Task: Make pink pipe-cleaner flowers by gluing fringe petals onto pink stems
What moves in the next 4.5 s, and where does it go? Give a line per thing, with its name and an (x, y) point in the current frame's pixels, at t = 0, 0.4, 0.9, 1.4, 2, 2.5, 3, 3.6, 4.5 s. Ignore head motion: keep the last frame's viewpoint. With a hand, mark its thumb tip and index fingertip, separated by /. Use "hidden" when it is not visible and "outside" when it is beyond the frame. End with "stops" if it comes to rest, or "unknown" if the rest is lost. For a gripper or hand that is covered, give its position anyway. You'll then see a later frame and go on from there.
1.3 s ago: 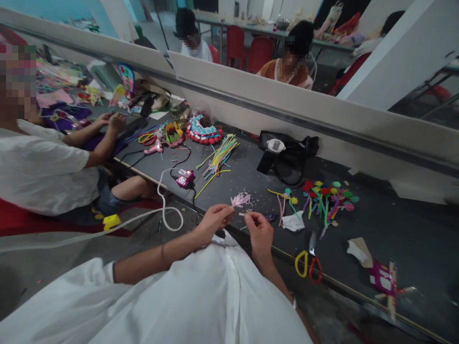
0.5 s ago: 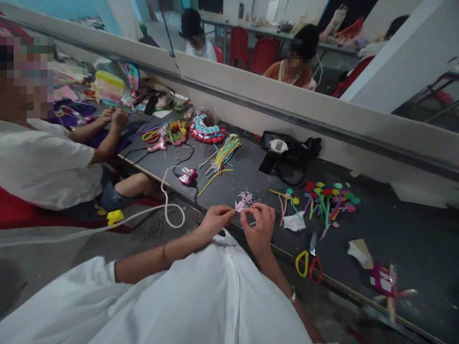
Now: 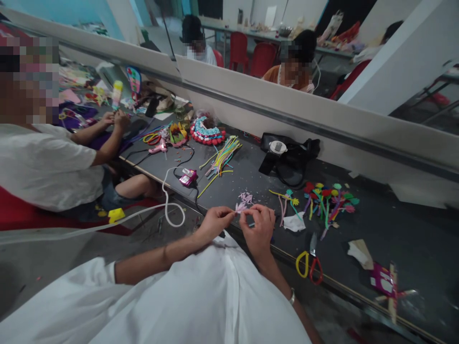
pink pipe-cleaner flower on stem: (240, 207) (242, 208) (243, 208) (247, 205) (249, 202) (247, 202) stops
left hand: (239, 214)/(237, 221) (238, 216)/(238, 222) (239, 215)/(240, 220) (243, 211)/(239, 221) (244, 209)/(243, 211) (242, 208)/(239, 214) stops
right hand: (246, 213)/(244, 215) (247, 213)/(245, 215) (249, 211)/(248, 213) (262, 231)/(267, 238) (256, 231)/(258, 231) (251, 232)/(253, 233) (249, 233)/(250, 234) (253, 233)/(254, 241) (268, 230)/(275, 226)

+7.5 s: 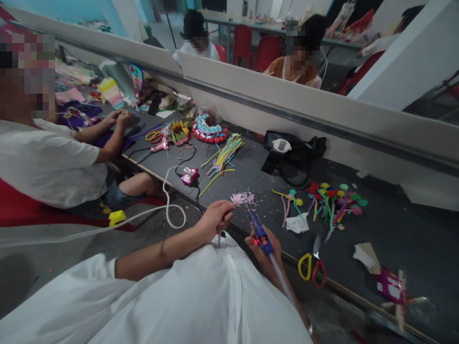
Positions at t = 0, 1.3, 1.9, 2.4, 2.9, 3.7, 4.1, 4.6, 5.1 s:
pink pipe-cleaner flower on stem: (237, 200) (231, 190) (235, 184) (247, 190) (253, 199) (253, 203) (253, 206) (252, 208) (251, 213)
small pink pipe-cleaner petal: hidden hidden (254, 193) (248, 205) (253, 209) (258, 216) (262, 220) (258, 222) (255, 218)
left hand: (236, 204)/(234, 210) (229, 194)/(225, 200) (234, 188)/(231, 193) (246, 196)/(242, 201) (255, 208)/(248, 212) (256, 215)/(248, 219) (256, 218)/(246, 223) (251, 214)/(247, 219) (252, 218)/(243, 223)

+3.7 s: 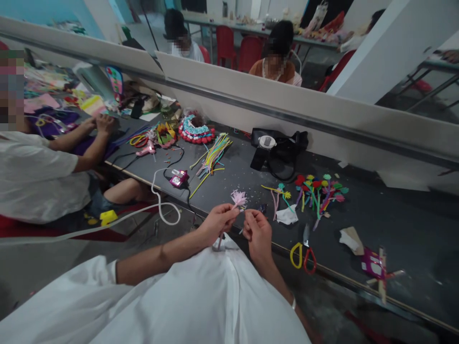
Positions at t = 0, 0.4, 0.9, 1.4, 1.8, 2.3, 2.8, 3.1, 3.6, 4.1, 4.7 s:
pink pipe-cleaner flower on stem: (239, 199) (239, 201) (238, 204) (238, 209) (238, 209) (239, 211) (240, 208) (242, 207) stops

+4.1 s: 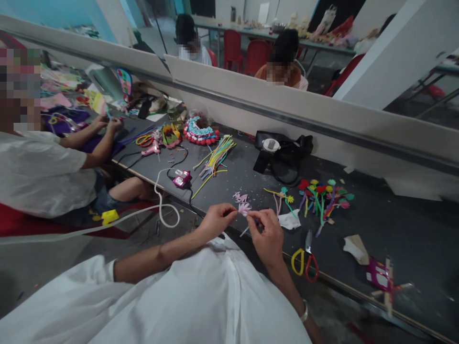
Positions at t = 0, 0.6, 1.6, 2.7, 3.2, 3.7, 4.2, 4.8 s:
pink pipe-cleaner flower on stem: (244, 208) (245, 208) (247, 207) (239, 204) (232, 196) (226, 190) (233, 192) (247, 201)
left hand: (239, 213)/(237, 219) (241, 214)/(240, 220) (242, 211)/(239, 220) (237, 209)/(234, 215) (231, 202)/(226, 206) (224, 194)/(220, 199) (232, 195)/(227, 200) (247, 209)/(241, 212)
right hand: (250, 217)/(248, 216) (249, 214)/(247, 212) (256, 214)/(254, 209) (269, 220)/(264, 217) (250, 207)/(251, 209) (246, 201)/(248, 204) (249, 198)/(251, 199) (248, 214)/(246, 212)

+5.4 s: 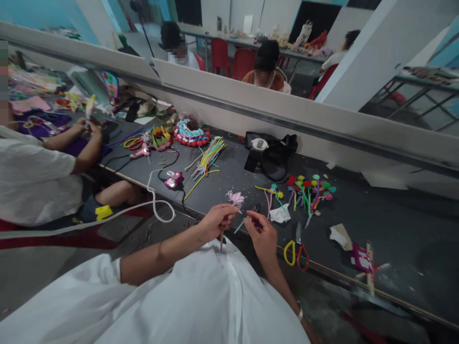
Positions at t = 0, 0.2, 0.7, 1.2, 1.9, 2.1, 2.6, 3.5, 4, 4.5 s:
pink pipe-cleaner flower on stem: (238, 200) (240, 203) (244, 204) (246, 207) (248, 209) (249, 208) (250, 207) (244, 208) (241, 208) (234, 201)
left hand: (240, 210)/(233, 213) (243, 214)/(235, 216) (245, 210)/(243, 216) (245, 212)/(244, 218) (246, 215)/(244, 221) (247, 216)/(245, 222) (248, 215)/(245, 220) (244, 209)/(240, 219) (239, 212)/(237, 220) (235, 208)/(232, 212)
right hand: (248, 219)/(247, 214) (246, 217)/(244, 216) (254, 217)/(252, 218) (250, 215)/(249, 217) (253, 214)/(252, 218) (255, 214)/(253, 218) (253, 212)/(253, 216) (245, 211)/(242, 206) (243, 211)/(242, 211) (254, 207)/(252, 206)

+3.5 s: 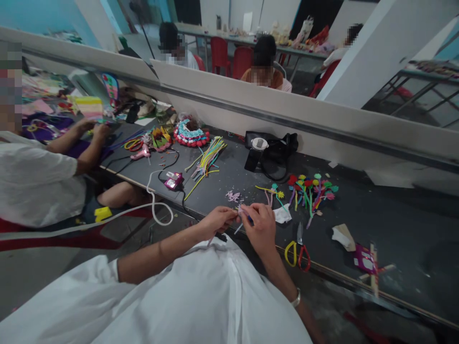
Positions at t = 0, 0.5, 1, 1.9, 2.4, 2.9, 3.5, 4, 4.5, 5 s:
pink pipe-cleaner flower on stem: (242, 209) (239, 210) (233, 202) (226, 199) (220, 193) (218, 183) (228, 184) (232, 185) (238, 189) (233, 192)
small pink pipe-cleaner petal: hidden hidden hidden hidden hidden hidden (244, 206) (240, 202) (235, 202) hidden
left hand: (242, 211)/(238, 221) (238, 213)/(236, 222) (233, 209)/(231, 214) (225, 204)/(218, 211) (219, 198)/(214, 203) (216, 187)/(214, 193) (225, 189)/(221, 192) (231, 188)/(229, 195) (239, 195)/(234, 200) (235, 197)/(229, 201)
right hand: (244, 212)/(241, 207) (242, 212)/(241, 212) (253, 208)/(251, 207) (243, 210)/(241, 210) (244, 204)/(245, 205) (238, 200)/(241, 198) (244, 203)/(244, 206) (243, 202)/(242, 202) (236, 204)/(236, 206) (252, 219)/(256, 212)

